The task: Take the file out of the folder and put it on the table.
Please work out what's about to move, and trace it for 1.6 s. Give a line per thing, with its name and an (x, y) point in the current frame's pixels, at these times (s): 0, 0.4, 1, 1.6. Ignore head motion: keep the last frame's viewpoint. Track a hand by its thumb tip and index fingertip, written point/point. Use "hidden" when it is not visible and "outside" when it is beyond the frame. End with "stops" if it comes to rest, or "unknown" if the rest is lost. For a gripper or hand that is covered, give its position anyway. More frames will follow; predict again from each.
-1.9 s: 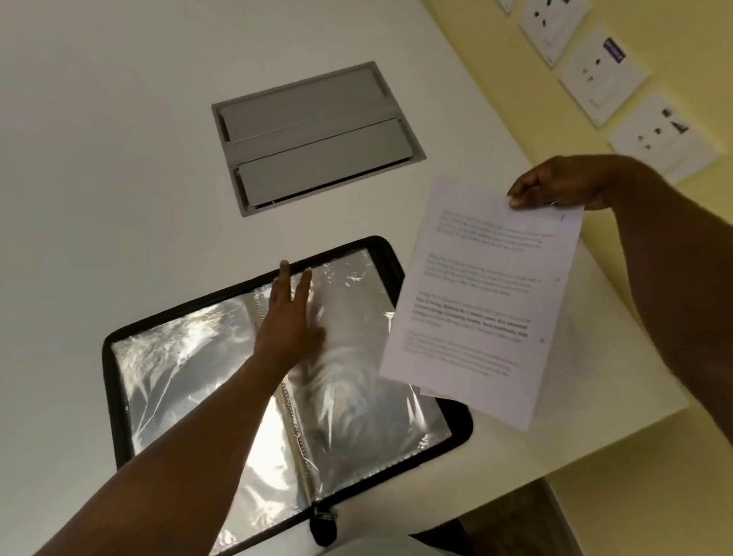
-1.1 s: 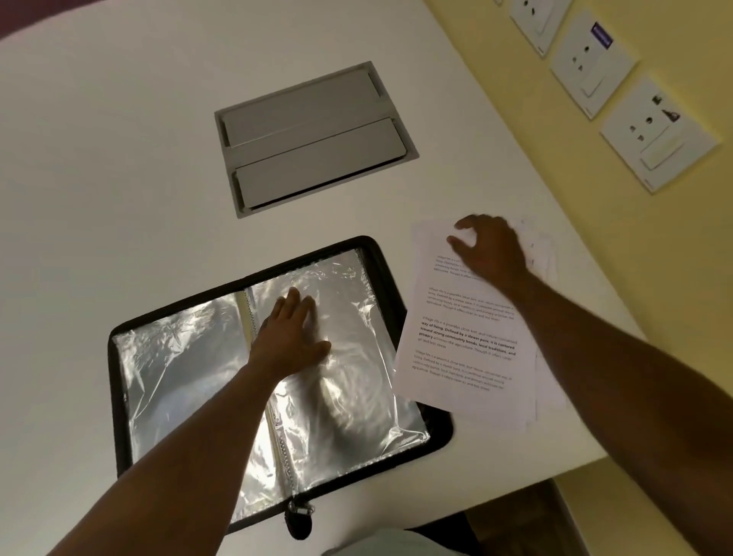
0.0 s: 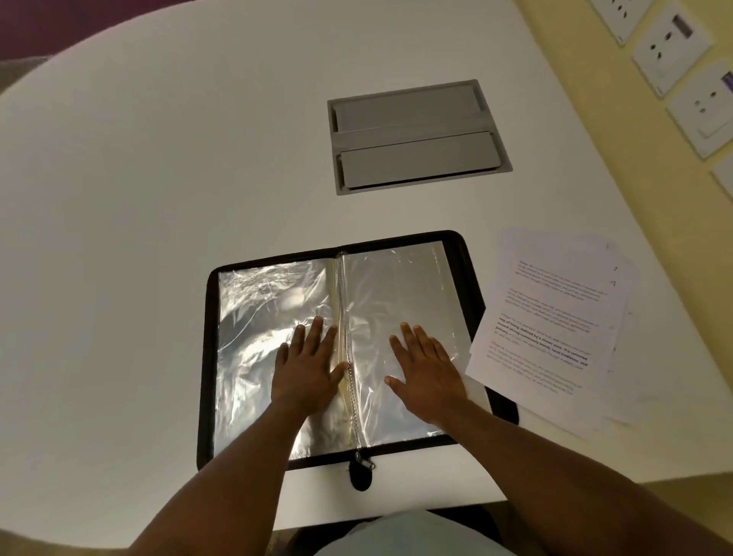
black zip folder with plastic sleeves: (347, 350) (319, 361) (289, 383) (289, 377)
left hand: (347, 361)/(331, 323) (315, 373)/(304, 332) (290, 393)/(280, 351) (412, 346)/(411, 315)
right hand: (386, 375)/(395, 330) (362, 391)/(373, 351) (360, 416)/(370, 376) (482, 363)/(498, 350)

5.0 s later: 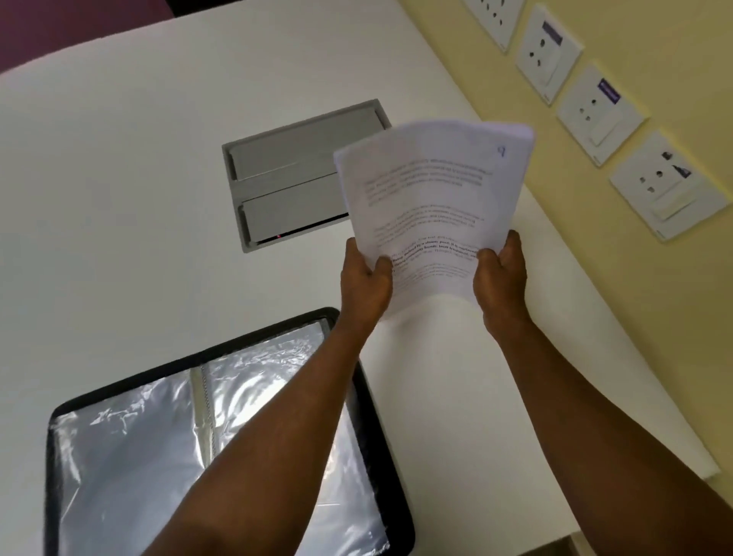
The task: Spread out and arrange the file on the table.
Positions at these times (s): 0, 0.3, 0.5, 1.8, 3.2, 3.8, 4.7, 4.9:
black zip folder with plastic sleeves: (212, 464) (212, 464) (212, 464) (212, 464) (378, 427) (484, 395) (512, 379) (512, 379)
stack of printed papers: (433, 212) (318, 216) (247, 236) (205, 271) stops
left hand: (384, 257)/(375, 238) (274, 240)/(271, 220) (199, 255)/(200, 236) (137, 396)/(127, 381) (208, 464)/(193, 452) (332, 435)/(316, 425) (291, 431)/(276, 415) (239, 418)/(225, 405)
right hand: (482, 256)/(481, 233) (379, 220)/(375, 204) (294, 225)/(299, 213) (312, 343)/(316, 328) (492, 364)/(518, 363) (582, 369)/(607, 343) (402, 387)/(413, 367) (342, 389)/(347, 366)

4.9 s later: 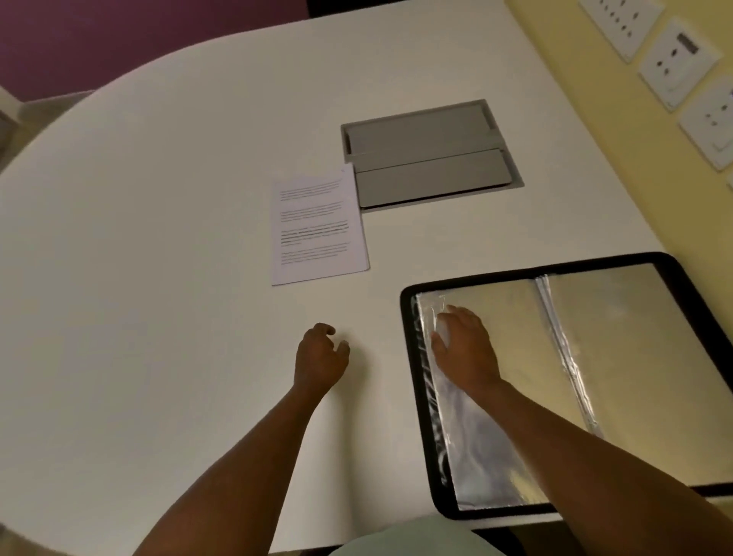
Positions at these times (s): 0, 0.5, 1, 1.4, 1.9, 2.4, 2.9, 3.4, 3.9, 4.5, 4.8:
stack of printed papers: (316, 225) (316, 225) (319, 222) (321, 218) (321, 320) (311, 377) (307, 381) (314, 378) (310, 379) (321, 378) (323, 378)
left hand: (344, 341)/(330, 330) (292, 275)/(263, 264) (288, 251)/(279, 261) (294, 238)/(283, 252) (275, 342)/(279, 332) (271, 406)/(248, 383) (329, 352)/(316, 346) (351, 323)/(318, 332) (339, 319)/(327, 334) (312, 317)/(314, 330) (329, 329)/(288, 307)
right hand: (435, 334)/(440, 317) (360, 267)/(376, 250) (354, 246)/(370, 242) (357, 240)/(362, 235) (365, 339)/(376, 330) (349, 412)/(357, 382) (345, 389)/(361, 363) (348, 373)/(360, 351) (330, 371)/(332, 353) (343, 341)/(350, 336) (347, 349)/(355, 324)

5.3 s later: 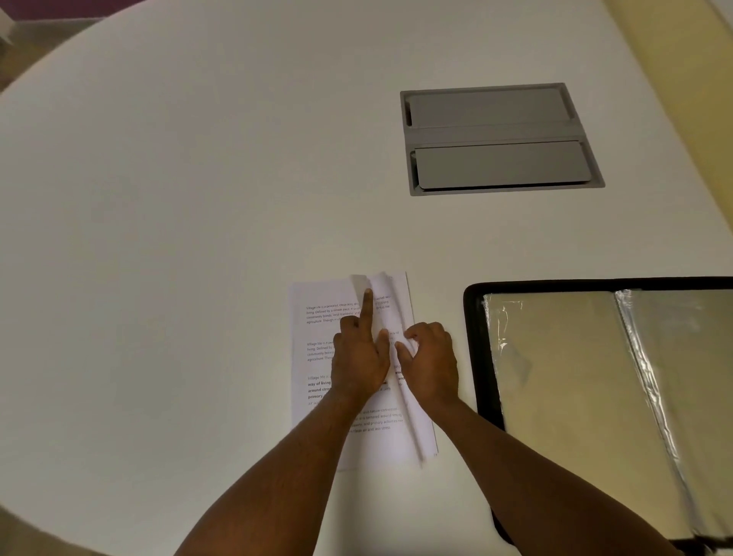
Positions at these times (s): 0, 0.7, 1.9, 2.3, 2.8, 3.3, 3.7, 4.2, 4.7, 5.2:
stack of printed papers: (362, 373) (376, 366) (386, 376) (386, 376) (386, 376) (386, 376) (386, 376) (386, 376) (378, 363) (362, 368)
printed paper sheet: hidden (457, 334) (287, 166) (242, 160) (228, 173) (217, 162) (204, 154) (206, 166) stops
left hand: (387, 327)/(359, 287) (383, 375)/(359, 334) (236, 192)/(241, 178) (197, 173)/(201, 164) (178, 179)/(177, 168) (202, 187)/(176, 175) (238, 198)/(213, 189) (330, 301)/(314, 272) (343, 393)/(323, 356) (366, 357)/(359, 352)
right hand: (397, 343)/(406, 333) (456, 298)/(460, 307) (342, 139)/(338, 147) (283, 138)/(293, 116) (246, 166)/(257, 154) (227, 183)/(236, 156) (260, 195)/(272, 175) (373, 304)/(384, 272) (413, 376)/(438, 345) (383, 379)/(368, 382)

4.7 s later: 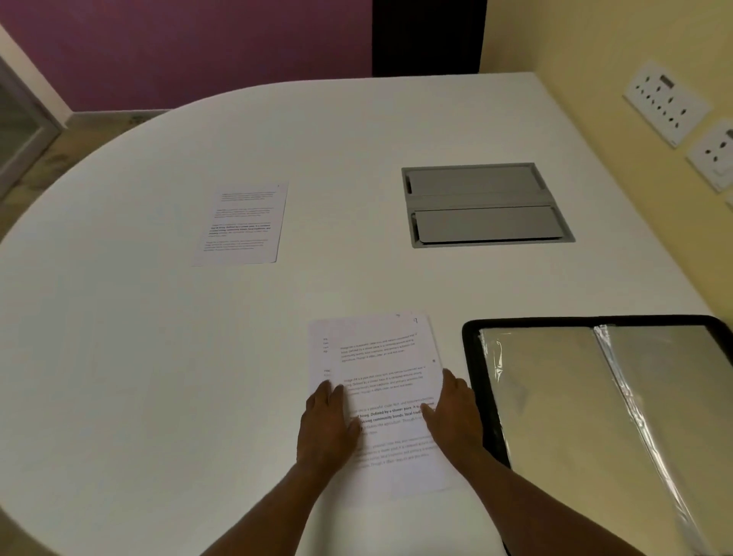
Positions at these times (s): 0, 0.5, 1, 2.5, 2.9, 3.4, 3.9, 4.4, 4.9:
stack of printed papers: (384, 407) (368, 411) (363, 411) (356, 409) stops
left hand: (357, 415)/(338, 383) (379, 381)/(371, 378) (390, 372)/(378, 368) (385, 375)/(383, 382) (386, 374)/(376, 368) (390, 387)/(378, 383) (380, 377)/(373, 372) (380, 376)/(368, 363) (394, 376)/(378, 375)
right hand: (421, 401)/(441, 373) (395, 399)/(381, 402) (400, 394)/(414, 371) (391, 402)/(403, 377) (398, 399)/(407, 384) (393, 400)/(395, 385) (395, 397)/(413, 380) (391, 408)/(413, 384) (399, 387)/(393, 382)

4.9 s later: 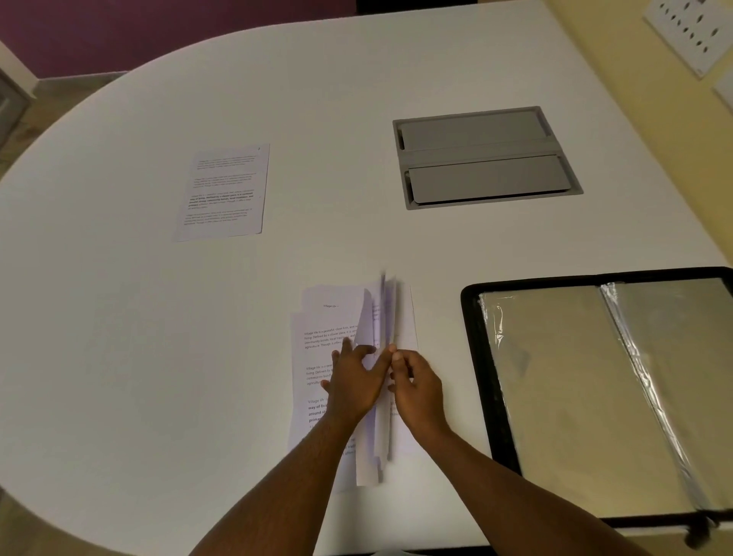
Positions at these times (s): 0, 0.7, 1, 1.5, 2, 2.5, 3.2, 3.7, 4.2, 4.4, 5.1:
left hand: (389, 347)/(374, 346) (377, 360)/(344, 317) (378, 340)/(365, 326) (381, 345)/(368, 327) (375, 362)/(363, 315) (378, 360)/(380, 333) (374, 360)/(360, 327) (374, 349)/(370, 339) (367, 356)/(356, 343) (370, 348)/(352, 338) (355, 357)/(347, 345)
right hand: (395, 358)/(389, 353) (401, 364)/(409, 358) (388, 366)/(381, 373) (398, 354)/(411, 357) (400, 374)/(424, 356) (401, 370)/(408, 363) (395, 379)/(418, 354) (387, 368)/(378, 368) (397, 364)/(407, 349) (391, 362)/(394, 354) (405, 366)/(417, 345)

